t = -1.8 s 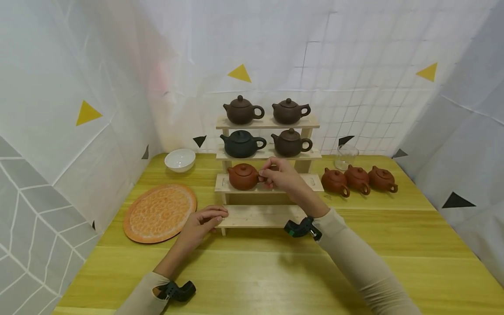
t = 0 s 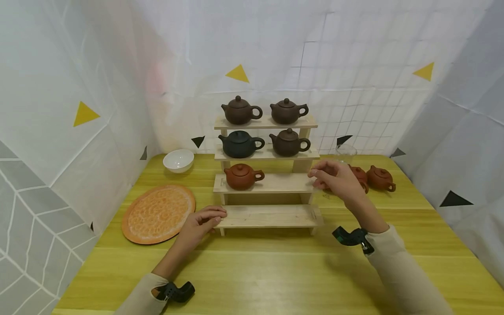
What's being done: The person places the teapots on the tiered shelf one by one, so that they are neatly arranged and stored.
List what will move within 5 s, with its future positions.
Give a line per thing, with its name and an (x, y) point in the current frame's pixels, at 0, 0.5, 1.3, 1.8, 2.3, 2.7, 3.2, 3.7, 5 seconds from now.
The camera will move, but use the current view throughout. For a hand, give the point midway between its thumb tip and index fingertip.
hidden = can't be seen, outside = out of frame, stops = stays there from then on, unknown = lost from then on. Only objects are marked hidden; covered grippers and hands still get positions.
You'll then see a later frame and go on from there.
red clay teapot: (332, 181) (332, 181) (332, 181) (332, 181) (332, 181) (332, 181) (333, 181) (333, 177) (341, 161)
right hand: (317, 171) (341, 170) (349, 182) (349, 186) (348, 187) (348, 187) (350, 186) (351, 182) (364, 167)

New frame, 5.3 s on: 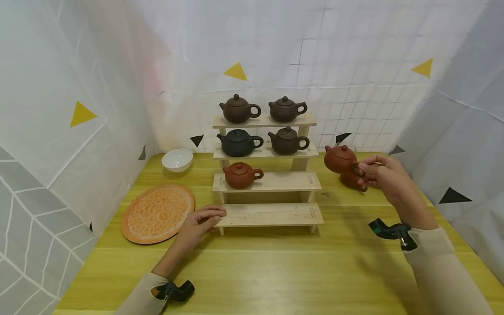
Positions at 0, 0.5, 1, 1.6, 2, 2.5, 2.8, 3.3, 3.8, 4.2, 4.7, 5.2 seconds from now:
red clay teapot: (339, 159) (336, 161) (330, 163) (315, 165) (306, 167) (295, 171) (292, 173) stops
right hand: (365, 164) (363, 165) (358, 168) (344, 167) (334, 167) (322, 170) (318, 171) (315, 172) (313, 173) (328, 165) (353, 163) (366, 169)

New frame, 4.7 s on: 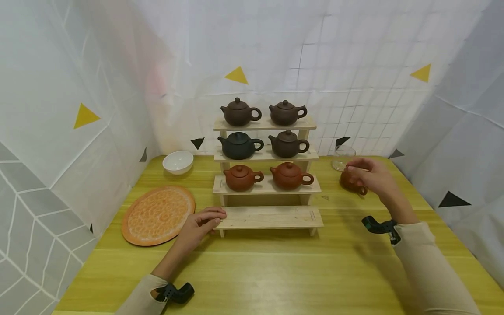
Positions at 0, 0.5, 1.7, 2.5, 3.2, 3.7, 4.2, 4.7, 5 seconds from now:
red clay teapot: (351, 180) (351, 180) (351, 180) (354, 178) (353, 179) (354, 180) (357, 178) (357, 174) (358, 169)
right hand: (352, 166) (365, 172) (369, 186) (368, 185) (368, 184) (370, 186) (373, 185) (373, 181) (374, 177)

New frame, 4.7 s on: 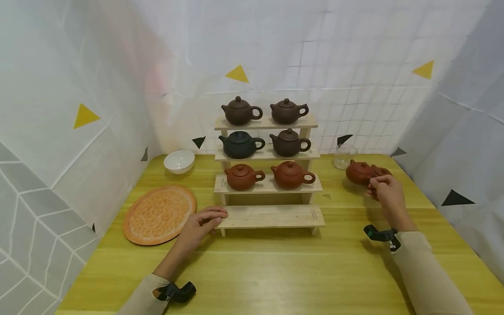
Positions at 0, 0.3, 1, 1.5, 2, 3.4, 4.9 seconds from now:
red clay teapot: (359, 173) (360, 169) (361, 162) (357, 159) (347, 156) (317, 172) (271, 194)
right hand: (376, 180) (377, 176) (381, 168) (379, 165) (374, 161) (346, 174) (300, 193)

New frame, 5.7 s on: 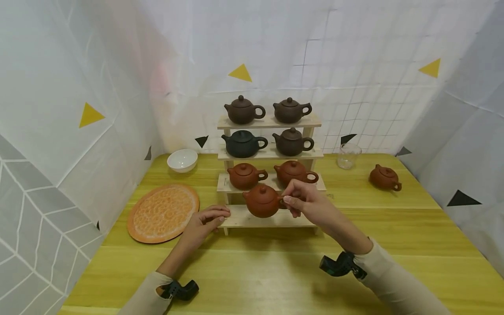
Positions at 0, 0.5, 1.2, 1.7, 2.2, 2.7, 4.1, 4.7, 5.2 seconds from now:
red clay teapot: (262, 201) (258, 206) (251, 210) (247, 211) stops
right hand: (289, 200) (283, 205) (274, 209) (271, 209) (268, 210) (267, 209) (339, 193) (388, 179) (412, 185)

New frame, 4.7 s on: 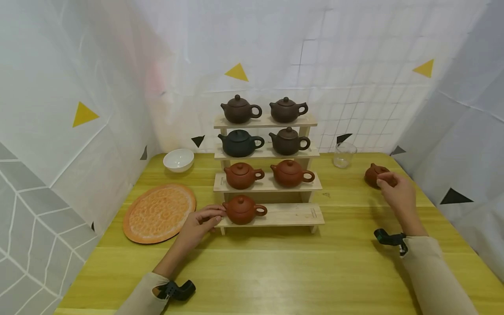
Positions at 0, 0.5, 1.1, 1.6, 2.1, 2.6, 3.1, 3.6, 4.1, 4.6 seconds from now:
reddish-brown clay teapot: (376, 176) (376, 176) (376, 176) (378, 177) (378, 176) (377, 177) (378, 171) (376, 165) (371, 162) (365, 163)
right hand: (383, 178) (406, 183) (400, 186) (397, 185) (393, 181) (391, 181) (394, 177) (394, 169) (393, 166) (388, 168)

